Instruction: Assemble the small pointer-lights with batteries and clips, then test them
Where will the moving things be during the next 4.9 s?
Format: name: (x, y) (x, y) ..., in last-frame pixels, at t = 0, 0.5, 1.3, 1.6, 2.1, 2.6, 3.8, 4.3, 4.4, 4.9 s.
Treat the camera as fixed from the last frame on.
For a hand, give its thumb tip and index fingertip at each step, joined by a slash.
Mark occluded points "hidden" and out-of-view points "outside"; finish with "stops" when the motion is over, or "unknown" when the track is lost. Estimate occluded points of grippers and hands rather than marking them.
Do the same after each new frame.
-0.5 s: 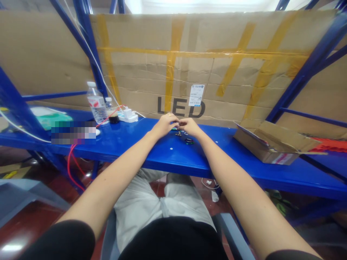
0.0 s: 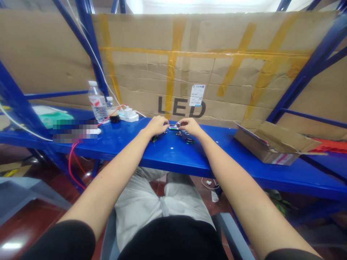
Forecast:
small purple pointer-light: (178, 125) (178, 126) (177, 124) (170, 117) (165, 115) (165, 115) (177, 122) (177, 123) (177, 123) (178, 126)
left hand: (170, 125)/(170, 127) (171, 128)/(173, 128) (176, 123)/(178, 121) (171, 116)/(171, 116) (167, 113)/(166, 111) (165, 113)/(166, 111) (177, 123)/(178, 125) (179, 124)/(177, 125) (178, 123)/(174, 128) (177, 127)/(177, 128)
right hand: (179, 129)/(177, 127) (179, 130)/(178, 128) (177, 129)/(176, 126) (169, 127)/(169, 126) (164, 134)/(162, 134) (165, 133)/(161, 133) (177, 121)/(177, 119) (179, 123)/(178, 124) (180, 124)/(178, 125) (181, 126)/(183, 129)

